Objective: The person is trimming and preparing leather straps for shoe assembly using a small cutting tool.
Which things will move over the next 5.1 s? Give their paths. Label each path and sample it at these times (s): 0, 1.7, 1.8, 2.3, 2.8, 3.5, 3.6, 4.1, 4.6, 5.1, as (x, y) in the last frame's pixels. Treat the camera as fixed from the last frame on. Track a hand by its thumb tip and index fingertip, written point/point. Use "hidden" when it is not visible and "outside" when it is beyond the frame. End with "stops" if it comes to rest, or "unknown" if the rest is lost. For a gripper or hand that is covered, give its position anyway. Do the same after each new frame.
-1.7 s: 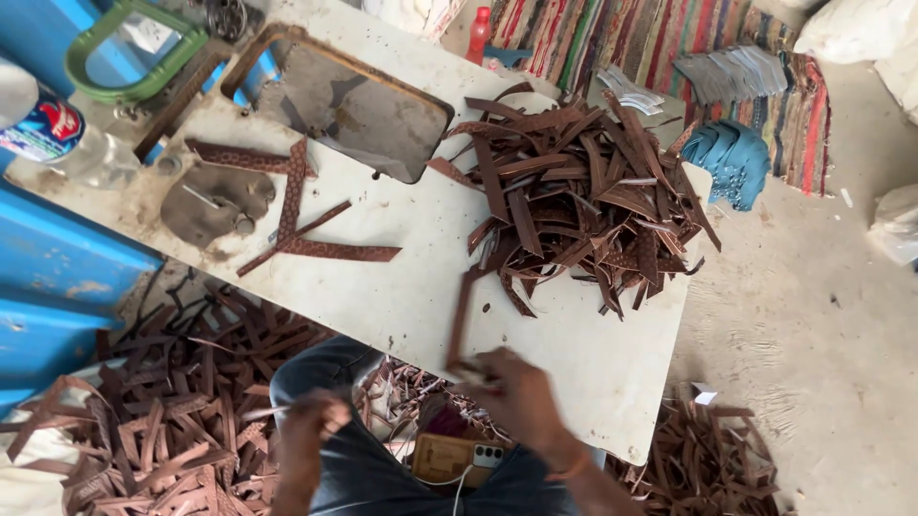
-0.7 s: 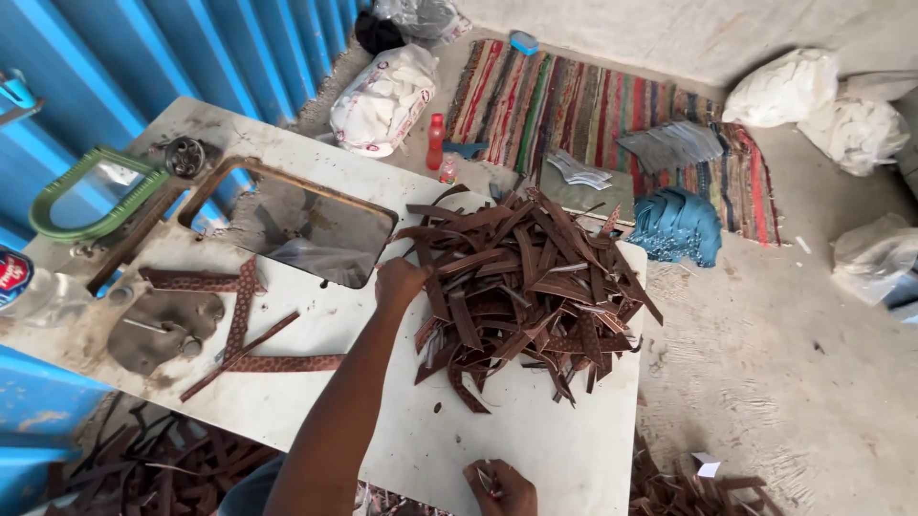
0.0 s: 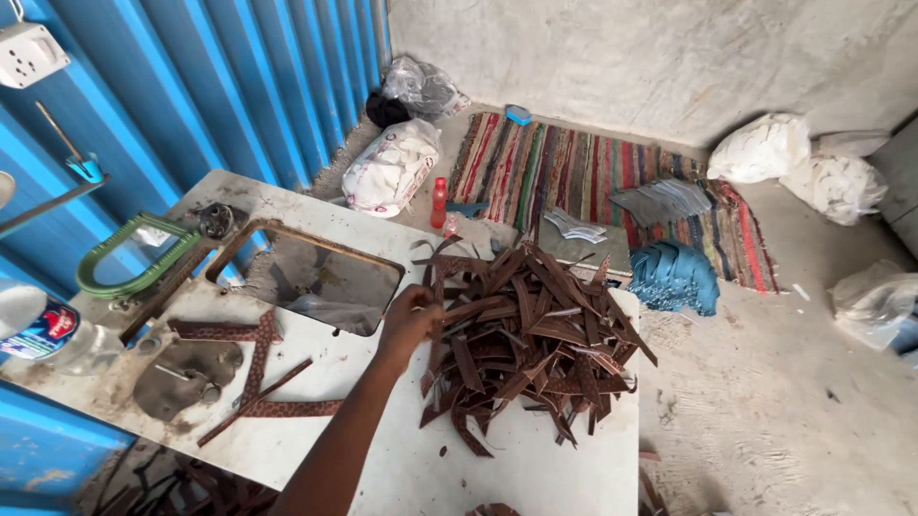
small metal thread snips: hidden (496, 494) (505, 507) (440, 495) (423, 484) (431, 473) (432, 479) (436, 483) (422, 473) (435, 469)
brown leather sandal strap: (439, 287) (377, 472) (376, 484) (402, 464) (398, 462) (407, 460) (409, 460) (405, 467) (411, 466) (414, 465)
left hand: (436, 313)/(431, 305) (387, 482)/(386, 463) (380, 491)/(377, 471) (390, 505)/(392, 482) (395, 508)/(391, 485) (397, 509)/(396, 489) (399, 509)/(397, 491) (398, 514)/(394, 506) (398, 511)/(397, 499) (404, 503)/(406, 490)
right hand: (477, 489)/(489, 482) (488, 497)/(491, 496) (484, 498)/(486, 496) (433, 498)/(431, 473) (426, 493)/(419, 472) (418, 498)/(419, 487) (415, 505)/(421, 492) (418, 503)/(423, 495) (403, 508)/(414, 509) (423, 492)/(452, 485)

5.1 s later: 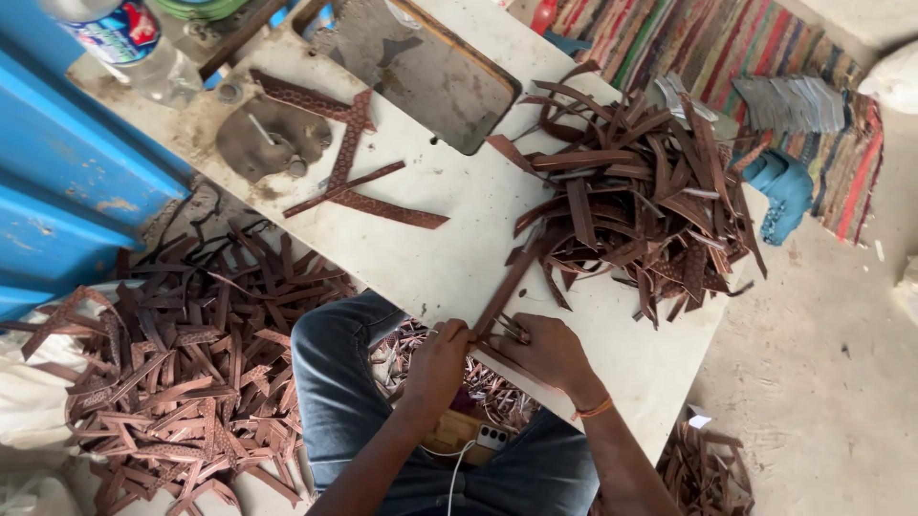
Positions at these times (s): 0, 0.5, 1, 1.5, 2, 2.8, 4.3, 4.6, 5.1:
small metal thread snips: (508, 328) (512, 348) (505, 348) (505, 346) (502, 343) (497, 340) stops
left hand: (468, 348)/(471, 338) (481, 351)/(481, 336) (480, 336)/(481, 337) (480, 339)/(481, 338) (479, 333)/(480, 330) (475, 332)/(477, 328) (470, 333)/(466, 334) (462, 326)/(462, 329) (467, 335)/(466, 334)
right hand: (494, 345)/(519, 346) (492, 349)/(500, 354) (502, 353)/(523, 355) (503, 351)/(526, 359) (502, 348)/(522, 358) (498, 346)/(519, 352) stops

